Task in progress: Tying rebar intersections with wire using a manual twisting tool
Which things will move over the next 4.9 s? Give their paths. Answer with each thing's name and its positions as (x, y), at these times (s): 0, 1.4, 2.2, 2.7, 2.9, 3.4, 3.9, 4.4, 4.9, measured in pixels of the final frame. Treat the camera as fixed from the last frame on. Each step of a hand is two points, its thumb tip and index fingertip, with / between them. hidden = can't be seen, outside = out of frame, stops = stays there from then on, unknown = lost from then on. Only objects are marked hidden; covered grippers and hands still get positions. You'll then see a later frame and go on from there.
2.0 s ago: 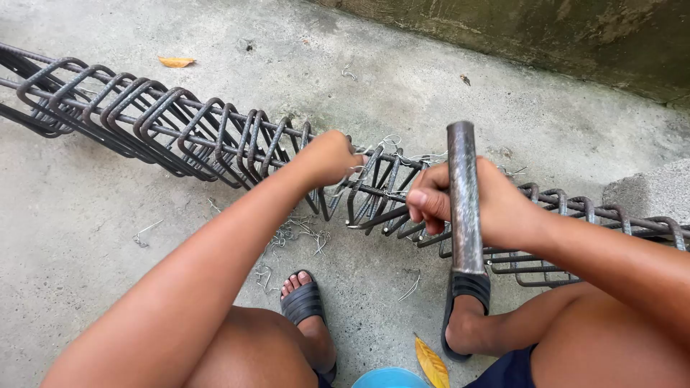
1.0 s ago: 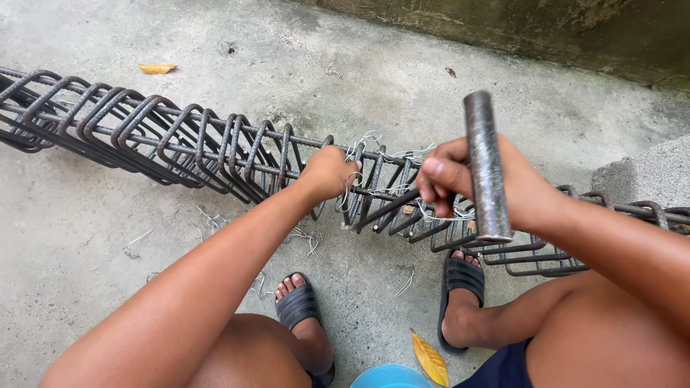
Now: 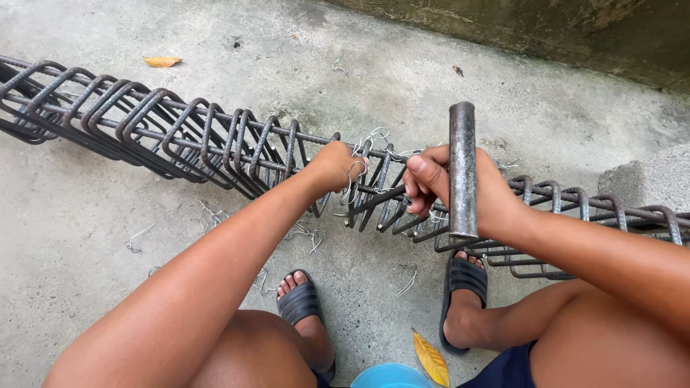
steel T-handle wire twisting hook: (463, 172) (464, 161) (648, 127) (625, 173) (617, 175) (588, 193) (495, 179) stops
piece of silver tie wire: (355, 172) (354, 181) (364, 190) (361, 186) (359, 189) (356, 176) stops
left hand: (363, 164)/(353, 179) (359, 159)/(353, 178) (361, 165)/(358, 157) (349, 176)/(360, 166) (341, 184)/(348, 183) (354, 172)/(351, 167) stops
right hand: (412, 155)/(425, 195) (415, 149)/(428, 187) (578, 114)/(587, 165) (549, 170)/(564, 211) (540, 171)/(552, 211) (496, 188)/(492, 213) (426, 174)/(439, 206) (422, 166)/(436, 201) (420, 168)/(433, 198)

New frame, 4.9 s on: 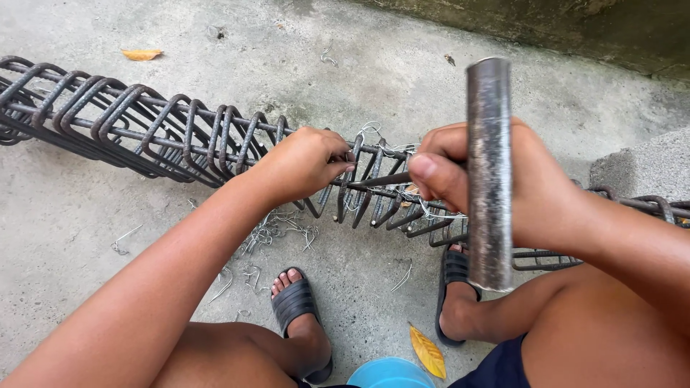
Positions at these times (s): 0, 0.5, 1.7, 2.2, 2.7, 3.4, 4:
steel T-handle wire twisting hook: (489, 175) (581, 107) (404, 103) (400, 89) (419, 263) (519, 188) (486, 73)
piece of silver tie wire: (348, 171) (340, 151) (348, 154) (354, 167) (349, 165) stops
left hand: (348, 167)/(349, 163) (341, 142)/(339, 148) (346, 147)/(345, 146) (347, 170)/(354, 166) (341, 166)/(343, 164) stops
right hand: (415, 167)/(428, 198) (511, 79)/(503, 136) outside/(449, 1) outside (367, 268)/(363, 240) (537, 181)/(482, 129) (493, 46)/(485, 41)

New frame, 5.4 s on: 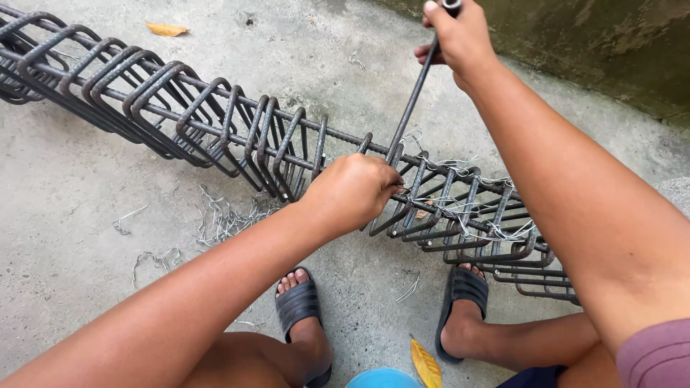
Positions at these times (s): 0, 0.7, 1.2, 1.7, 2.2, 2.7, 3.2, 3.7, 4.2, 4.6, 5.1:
steel T-handle wire twisting hook: (425, 69) (278, 99) (207, 210) (333, 258) (394, 271) (423, 249) (404, 264) (380, 297) outside (470, 304) (422, 285)
piece of silver tie wire: (398, 190) hidden hidden (398, 184) (385, 180) (379, 177) (396, 193) (385, 185) (383, 192) stops
left hand: (391, 187)/(390, 184) (393, 193)/(391, 194) (397, 332)/(396, 319) outside outside (375, 236)/(367, 234) (397, 194)/(394, 191) (373, 190)/(374, 178) (321, 181)/(314, 177) (348, 208)/(364, 151) (400, 172)/(375, 143)
right hand: (430, 7)/(428, 13) (229, 70)/(226, 69) (194, 243)/(216, 244) (278, 338)/(283, 322) (410, 371)/(408, 350) (460, 339)/(442, 305) (422, 344)/(416, 324) outside outside (504, 359)/(454, 298) (442, 290)/(413, 270)

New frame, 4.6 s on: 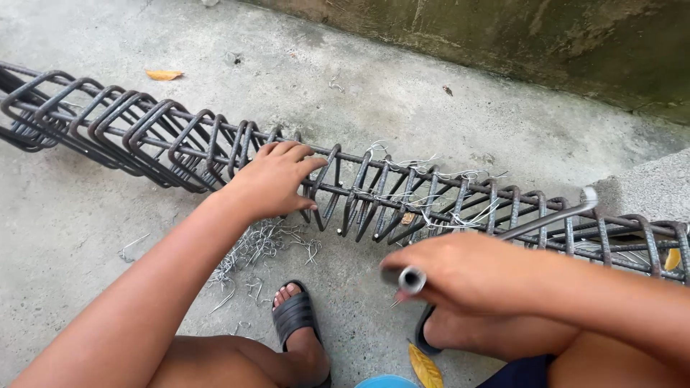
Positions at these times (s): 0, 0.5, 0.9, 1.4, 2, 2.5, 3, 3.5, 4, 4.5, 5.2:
steel T-handle wire twisting hook: (404, 277) (379, 272) (317, 270) (300, 274) (310, 287) (351, 287) (453, 149) (444, 133) (402, 163) (386, 173) (391, 162)
long rebar cage with stirrups: (359, 180) (351, 186) (347, 191) (350, 186) (355, 185) (349, 186) (351, 184) (348, 182) stops
left hand: (312, 210)/(323, 158) (358, 174)/(338, 152) (350, 180)/(328, 164) (356, 175)/(335, 163) (359, 176)/(336, 165) (353, 176)/(332, 165) (355, 167)/(341, 153) (354, 167)/(340, 177) (350, 166)/(341, 174) stops
right hand: (435, 323)/(390, 273) (397, 275)/(370, 259) (328, 280)/(309, 259) (312, 278)/(294, 260) (323, 289)/(306, 269) (373, 290)/(345, 258) (442, 162)/(447, 146) (436, 147)/(473, 160) (392, 177)/(393, 165) (380, 186)/(380, 170) (386, 172)/(417, 185)

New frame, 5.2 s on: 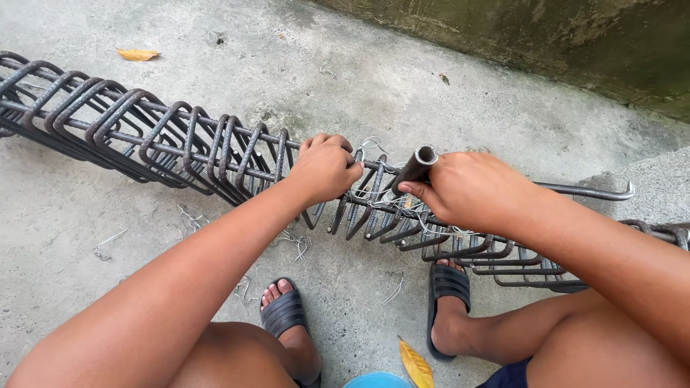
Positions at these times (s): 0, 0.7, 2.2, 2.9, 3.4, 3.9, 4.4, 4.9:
steel T-handle wire twisting hook: (413, 171) (403, 172) (407, 179) (417, 171) (414, 167) (436, 161) (418, 182) (419, 179)
left hand: (359, 168)/(349, 174) (359, 168)/(348, 176) (361, 162)/(350, 173) (379, 176)/(350, 173) (387, 189)/(347, 172) stops
right hand: (408, 183)/(439, 196) (397, 186)/(424, 183) (402, 194)/(429, 196) (415, 182)/(441, 186) (409, 182)/(432, 185) (426, 172)/(440, 178) (412, 195)/(438, 201) (411, 190)/(429, 186)

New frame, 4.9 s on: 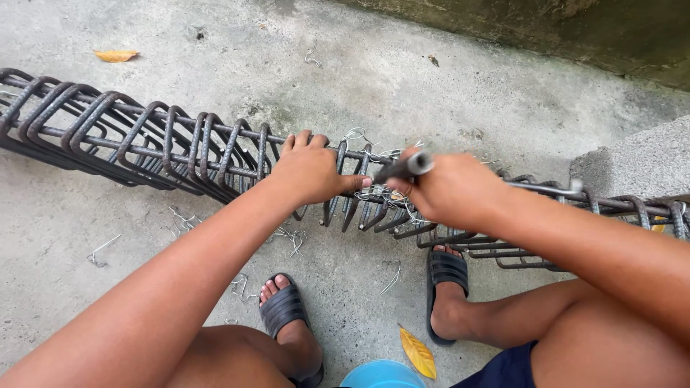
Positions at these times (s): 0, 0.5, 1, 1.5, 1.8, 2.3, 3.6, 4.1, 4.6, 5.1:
steel T-handle wire twisting hook: (402, 168) (402, 165) (392, 159) (396, 157) (410, 151) (409, 168) (410, 168) (403, 162) (402, 163) (447, 143)
left hand: (371, 180)/(332, 161) (366, 182)/(332, 171) (363, 183)/(333, 171) (360, 184)/(335, 170) (361, 184)/(334, 170) (359, 183)/(334, 168) (363, 185)/(327, 158) (363, 184)/(326, 158) (364, 183)/(328, 160) (340, 166)/(327, 166)
right hand: (394, 181)/(413, 175) (396, 175)/(421, 187) (384, 171)/(424, 191) (385, 172)/(418, 187) (399, 161)/(432, 184) (399, 178)/(427, 192) (399, 181)/(424, 194) (392, 169)/(408, 169) (397, 172)/(416, 181) (438, 160)/(470, 173)

